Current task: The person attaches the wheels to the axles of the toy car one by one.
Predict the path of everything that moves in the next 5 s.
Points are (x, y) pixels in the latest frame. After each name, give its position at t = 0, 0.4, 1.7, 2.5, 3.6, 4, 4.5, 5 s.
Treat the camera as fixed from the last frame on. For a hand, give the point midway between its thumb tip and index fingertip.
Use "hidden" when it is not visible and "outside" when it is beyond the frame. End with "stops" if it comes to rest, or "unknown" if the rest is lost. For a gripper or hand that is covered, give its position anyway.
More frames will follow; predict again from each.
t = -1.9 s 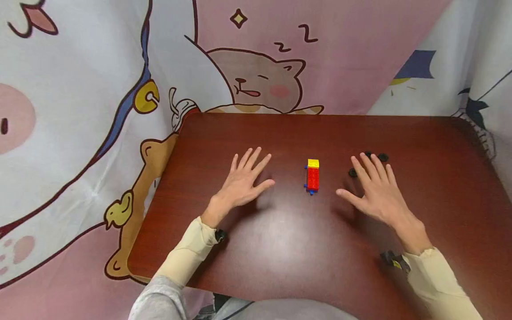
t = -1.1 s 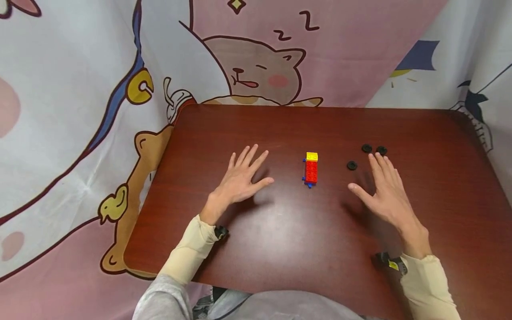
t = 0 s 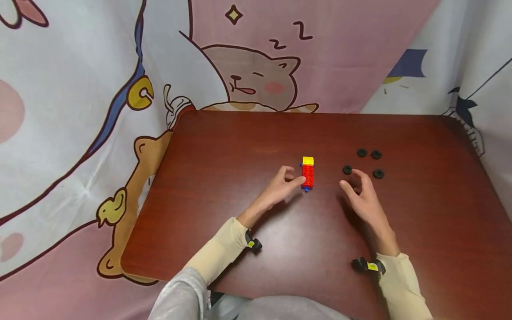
red, yellow and blue toy car: (307, 173) (307, 173) (296, 160) stops
black toy wheel: (347, 170) (347, 170) (335, 163) (318, 166) (304, 170) stops
left hand: (305, 174) (313, 174) (304, 166) (300, 160) (302, 161) (304, 162) (304, 165) (302, 167)
right hand: (356, 176) (356, 170) (338, 162) (324, 165) (311, 169) (311, 171) (308, 168) (307, 170)

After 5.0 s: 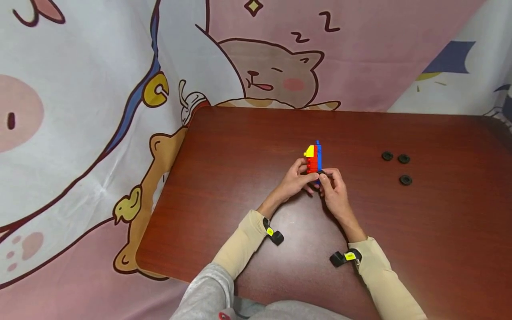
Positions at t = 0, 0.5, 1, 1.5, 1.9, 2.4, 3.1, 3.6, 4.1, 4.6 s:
red, yellow and blue toy car: (314, 161) (317, 163) (315, 169) (317, 171) (316, 170) (316, 171) (315, 170) (315, 170) (315, 170) (314, 174)
black toy wheel: (321, 175) (321, 176) (319, 180) (321, 182) (320, 180) (319, 182) (318, 180) (319, 179) (320, 182) (318, 187)
black toy wheel: (406, 180) (406, 180) (406, 180) (396, 176) (390, 174) (391, 172) (356, 165) (341, 162) (326, 158) (322, 161)
left hand: (322, 169) (323, 168) (320, 163) (323, 166) (321, 164) (321, 165) (318, 159) stops

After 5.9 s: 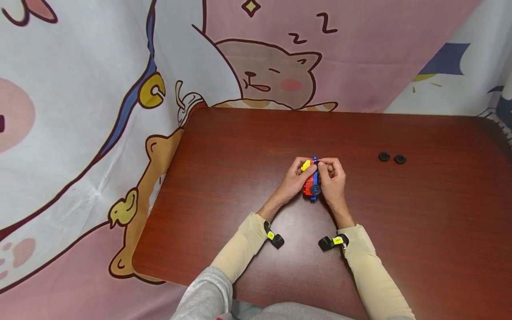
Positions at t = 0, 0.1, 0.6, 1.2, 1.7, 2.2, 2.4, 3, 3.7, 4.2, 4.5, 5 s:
red, yellow and blue toy car: (310, 179) (311, 179) (311, 179) (310, 180) (314, 179) (315, 169) (313, 164) (313, 160) (310, 156) (317, 156) (318, 156) (310, 156)
black toy wheel: (315, 189) (317, 189) (317, 190) (315, 192) (317, 190) (318, 181) (318, 176) (324, 173) hidden hidden hidden hidden
black toy wheel: (317, 164) (317, 165) (316, 165) (318, 165) (319, 165) (321, 157) (317, 152) (322, 148) (317, 146) (314, 145) (312, 144) (302, 144)
right hand: (327, 162) (326, 162) (326, 158) (324, 163) (330, 160) (336, 159) (328, 163) (323, 169) (321, 167) (324, 166) (324, 167) (337, 160)

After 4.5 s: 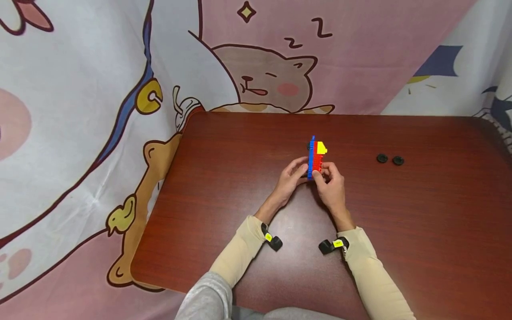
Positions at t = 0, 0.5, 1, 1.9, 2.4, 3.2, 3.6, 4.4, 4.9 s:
red, yellow and blue toy car: (316, 158) (308, 159) (308, 161) (306, 159) (307, 159) (306, 158) (307, 158) (310, 157) (314, 165)
black toy wheel: (310, 147) (299, 147) (299, 148) (297, 147) (298, 147) (298, 147) (299, 147) (303, 147) (304, 153)
black toy wheel: (382, 158) (382, 158) (385, 158) (361, 154) (315, 167) (304, 170) hidden hidden (311, 178)
right hand: (322, 169) (335, 162) (392, 153) (367, 151) (319, 165) (307, 168) (316, 162) (319, 160) (325, 162)

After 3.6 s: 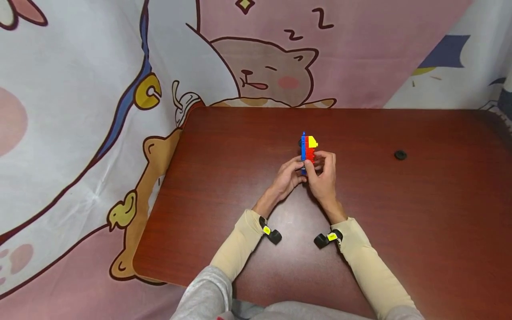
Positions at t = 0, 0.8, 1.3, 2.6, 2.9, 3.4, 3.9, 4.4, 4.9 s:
red, yellow and blue toy car: (308, 154) (311, 153) (315, 160) (313, 165) (313, 165) (314, 166) (312, 166) (312, 166) (310, 170)
black toy wheel: (300, 142) (303, 142) (305, 149) (304, 154) (304, 153) (305, 153) (305, 154) hidden hidden
black toy wheel: (400, 155) (400, 155) (400, 155) (401, 156) (399, 154) (354, 151) (315, 152) (308, 154) (306, 157)
right hand: (316, 158) (320, 155) (326, 158) (411, 153) (407, 152) (363, 149) (321, 150) (315, 153) (312, 156)

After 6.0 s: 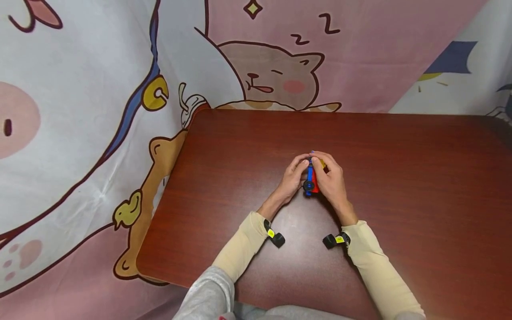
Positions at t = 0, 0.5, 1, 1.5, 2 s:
red, yellow and blue toy car: (313, 176) (305, 166) (316, 163) stops
black toy wheel: (308, 186) (300, 178) hidden hidden hidden
black toy wheel: (310, 163) (293, 155) (311, 152) hidden hidden
left hand: (316, 158) (308, 152) (316, 162) stops
right hand: (319, 156) (322, 165) (328, 161) stops

